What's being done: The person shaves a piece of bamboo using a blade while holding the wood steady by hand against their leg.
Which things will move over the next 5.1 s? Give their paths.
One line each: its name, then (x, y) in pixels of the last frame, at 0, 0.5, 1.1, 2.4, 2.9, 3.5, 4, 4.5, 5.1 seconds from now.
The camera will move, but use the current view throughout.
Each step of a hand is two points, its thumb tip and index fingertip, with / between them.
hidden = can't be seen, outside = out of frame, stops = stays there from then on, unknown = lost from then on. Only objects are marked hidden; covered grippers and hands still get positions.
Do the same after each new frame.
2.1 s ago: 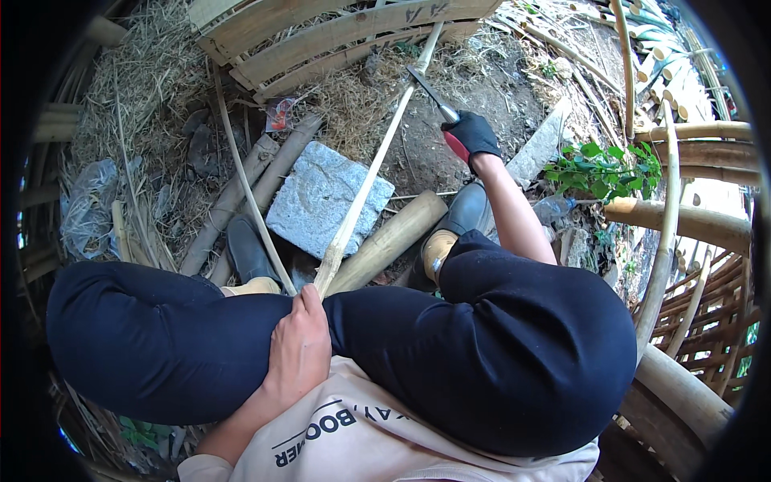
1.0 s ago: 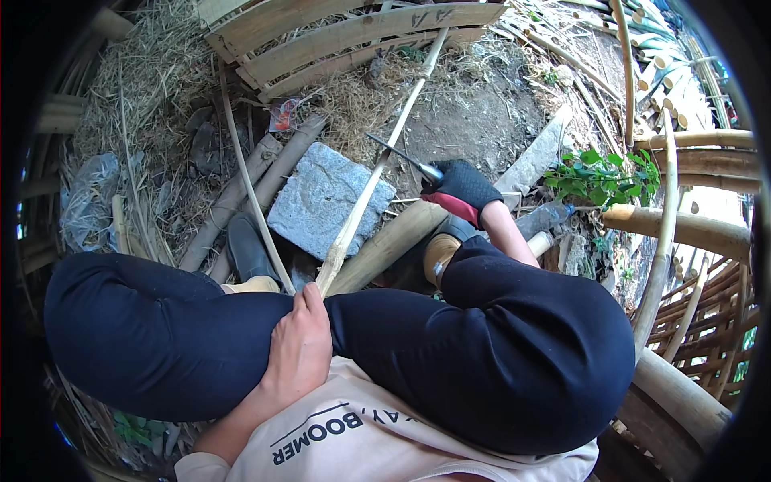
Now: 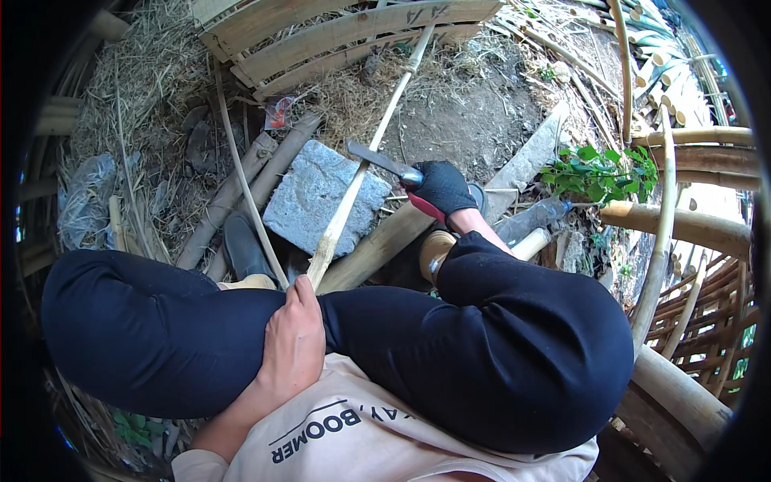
metal knife: (385, 163) (376, 204) (379, 176) (393, 173) (403, 146) (400, 173) (386, 191) (411, 135) (368, 204)
right hand: (407, 181)/(414, 178) (387, 222)/(390, 210) (401, 193)/(405, 185) (401, 203)/(405, 196) (407, 178)/(420, 178) (408, 201)/(414, 183) (407, 215)/(405, 203) (424, 173)/(430, 156) (403, 224)/(407, 208)

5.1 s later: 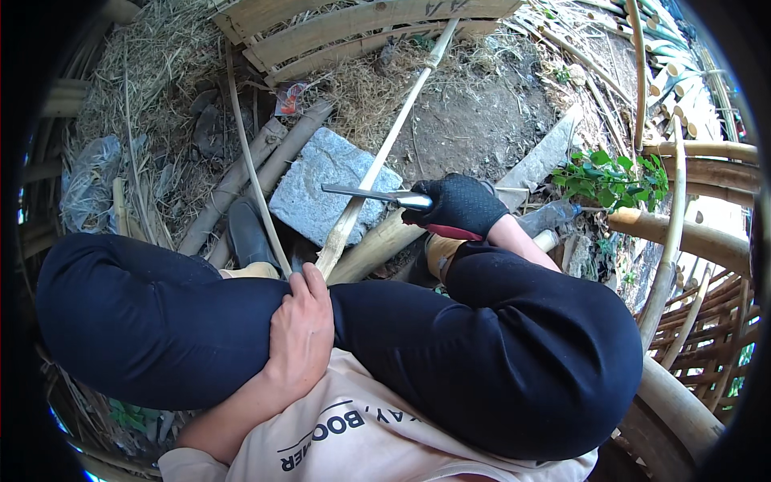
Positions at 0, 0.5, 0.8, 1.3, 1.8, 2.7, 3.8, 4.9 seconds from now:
metal knife: (377, 195) (386, 179) (384, 179) (434, 135) (370, 196) (384, 168) (377, 174) (400, 147)
left hand: (312, 296)/(305, 271) (310, 291)/(306, 281) stops
right hand: (413, 218)/(417, 202) (423, 196)/(423, 189) (423, 188)/(422, 183) (454, 162)/(459, 158) (408, 210)/(405, 199) (422, 183)/(427, 178) (418, 190)/(421, 184) (419, 176)/(424, 168)

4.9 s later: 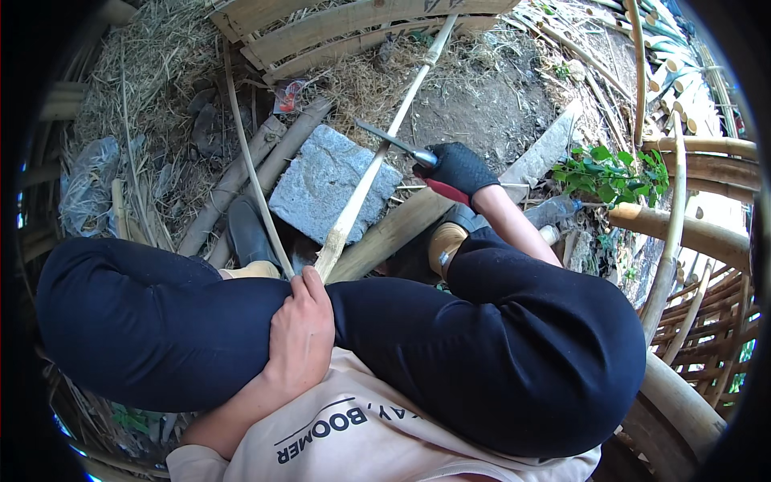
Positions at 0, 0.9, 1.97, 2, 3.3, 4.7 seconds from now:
metal knife: (399, 143) (379, 162) (373, 177) (371, 177) (437, 110) (389, 147)
left hand: (311, 296)/(307, 281) (307, 295)/(302, 273) (325, 300)/(307, 271) (326, 300)/(307, 270) (328, 304)/(304, 273) (307, 298)/(304, 277)
right hand: (419, 172)/(424, 164) (415, 179)/(419, 173) (406, 197)/(411, 181) (405, 197)/(412, 182) (449, 144)/(456, 137) (424, 161)/(431, 159)

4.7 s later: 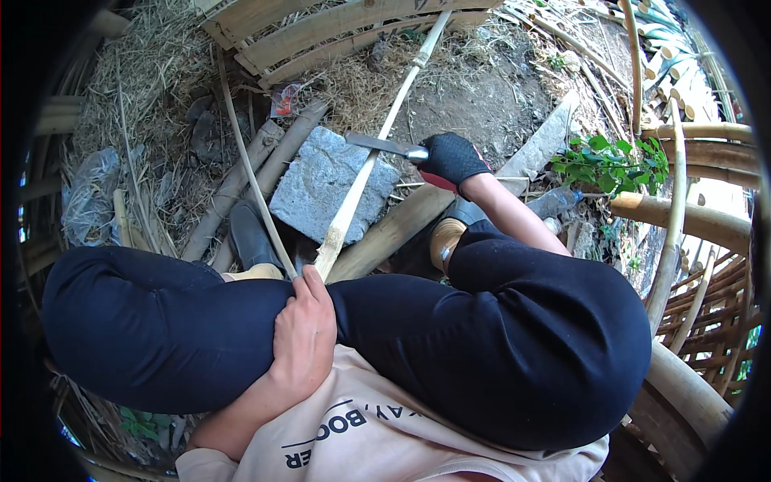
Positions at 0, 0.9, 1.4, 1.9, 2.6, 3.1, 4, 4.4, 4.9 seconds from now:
metal knife: (388, 146) (384, 178) (406, 133) (417, 107) (365, 161) (423, 87) (414, 114) (418, 105) (410, 102)
right hand: (423, 158)/(430, 155) (415, 195)/(417, 185) (429, 155)/(434, 152) (439, 125)/(443, 122) (405, 168)/(410, 160) (438, 118)/(452, 115) (448, 131)/(451, 128) (452, 120)/(454, 116) (446, 120)/(448, 118)

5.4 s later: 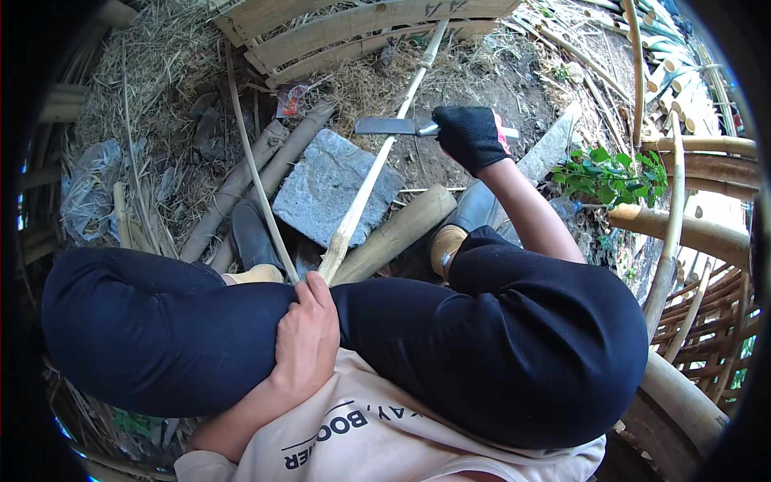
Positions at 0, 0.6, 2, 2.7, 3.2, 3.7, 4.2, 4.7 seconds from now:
metal knife: (404, 127) (423, 95) (414, 127) (434, 98) (431, 93) (425, 100) (433, 85) (421, 79)
right hand: (444, 131)/(442, 127) (458, 115)/(456, 114) (437, 147)/(444, 144) (455, 126)/(460, 122) (457, 113)/(460, 111) (449, 120)/(453, 119) (457, 108)/(459, 107) (447, 105)/(451, 102)

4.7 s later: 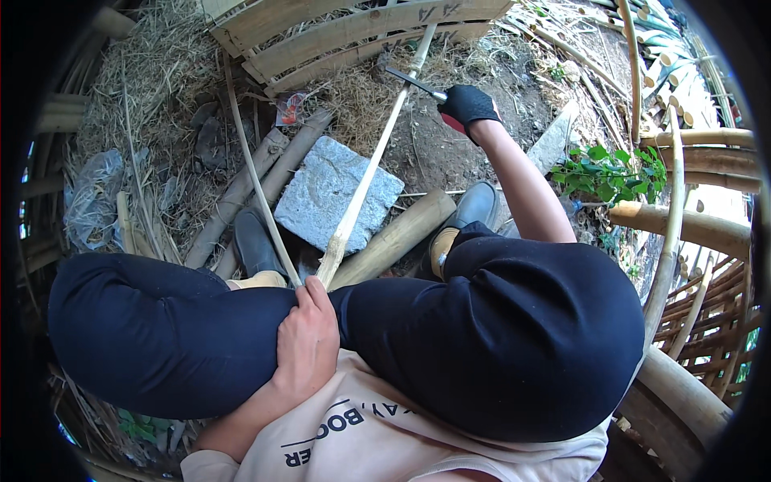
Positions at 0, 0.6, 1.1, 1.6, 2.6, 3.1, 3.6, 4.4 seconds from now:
metal knife: (417, 83) (398, 108) (402, 119) (412, 88) (397, 105) (393, 104) (396, 108) (388, 140)
left hand: (316, 306)/(310, 287) (315, 306)/(308, 291) (315, 306)/(309, 290) (320, 305)/(313, 288) outside outside outside (314, 322)/(287, 276)
right hand: (443, 108)/(447, 105) (433, 120)/(432, 117) (430, 123)/(432, 119) (442, 112)/(442, 108) (421, 129)/(427, 125) (420, 128)/(428, 126) (418, 134)/(426, 130) (427, 166)/(432, 147)

